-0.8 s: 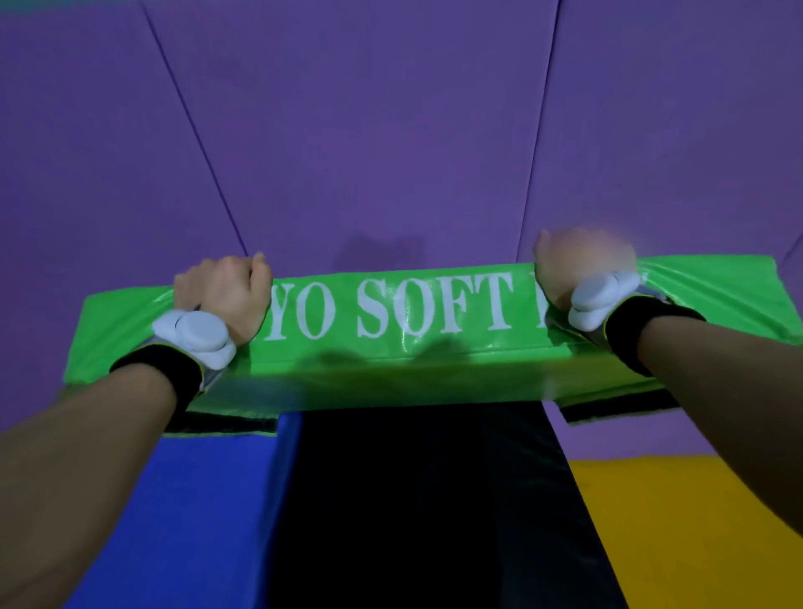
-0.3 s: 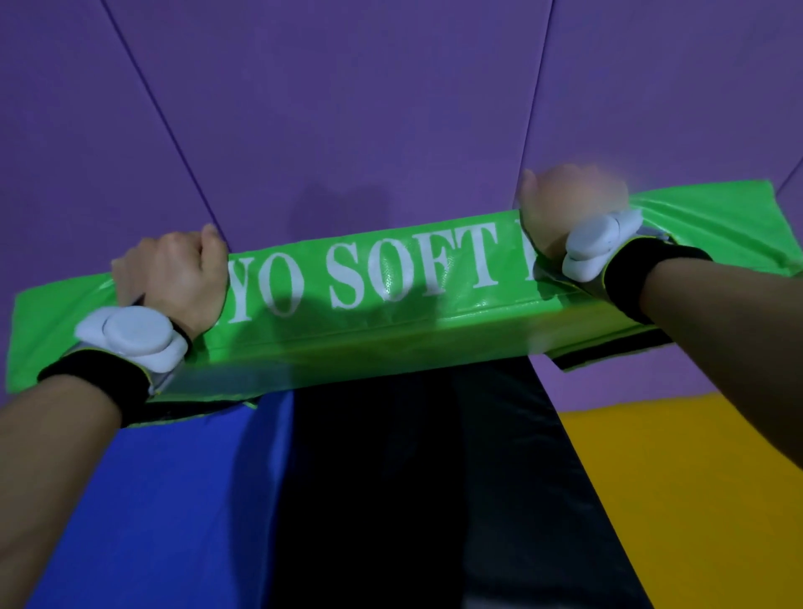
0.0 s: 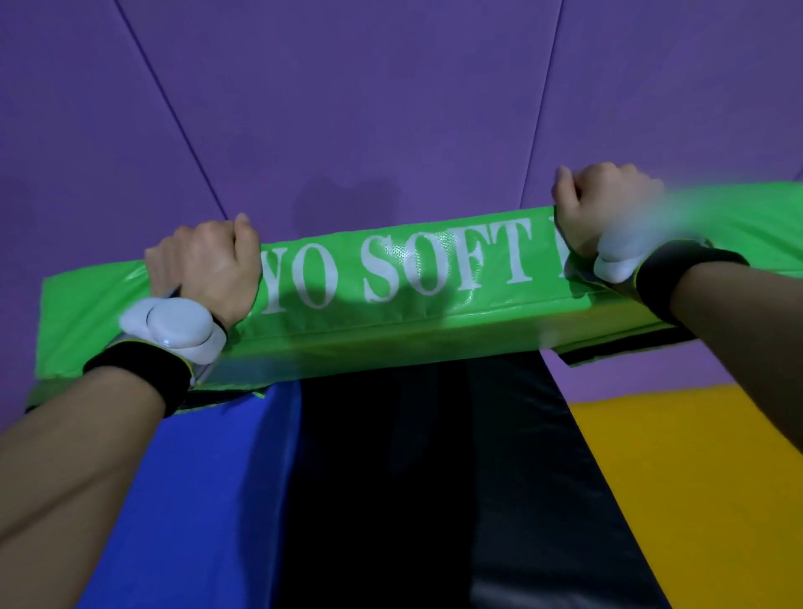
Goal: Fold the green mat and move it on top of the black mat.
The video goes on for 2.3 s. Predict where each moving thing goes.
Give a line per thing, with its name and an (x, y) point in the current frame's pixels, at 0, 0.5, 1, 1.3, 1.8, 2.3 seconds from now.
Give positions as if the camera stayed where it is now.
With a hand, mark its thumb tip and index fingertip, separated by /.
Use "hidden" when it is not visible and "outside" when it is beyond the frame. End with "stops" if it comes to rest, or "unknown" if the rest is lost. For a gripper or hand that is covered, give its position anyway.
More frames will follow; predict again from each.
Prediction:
green foam mat: (424, 299) (471, 462) (468, 516) (459, 525) (457, 517) (447, 490)
left hand: (244, 211)/(233, 258) (277, 449)/(263, 483) outside outside outside outside/(364, 581)
right hand: (563, 166)/(585, 207) (605, 387)/(623, 420) (575, 581)/(600, 604) outside/(577, 577) outside/(551, 582) outside/(504, 551)

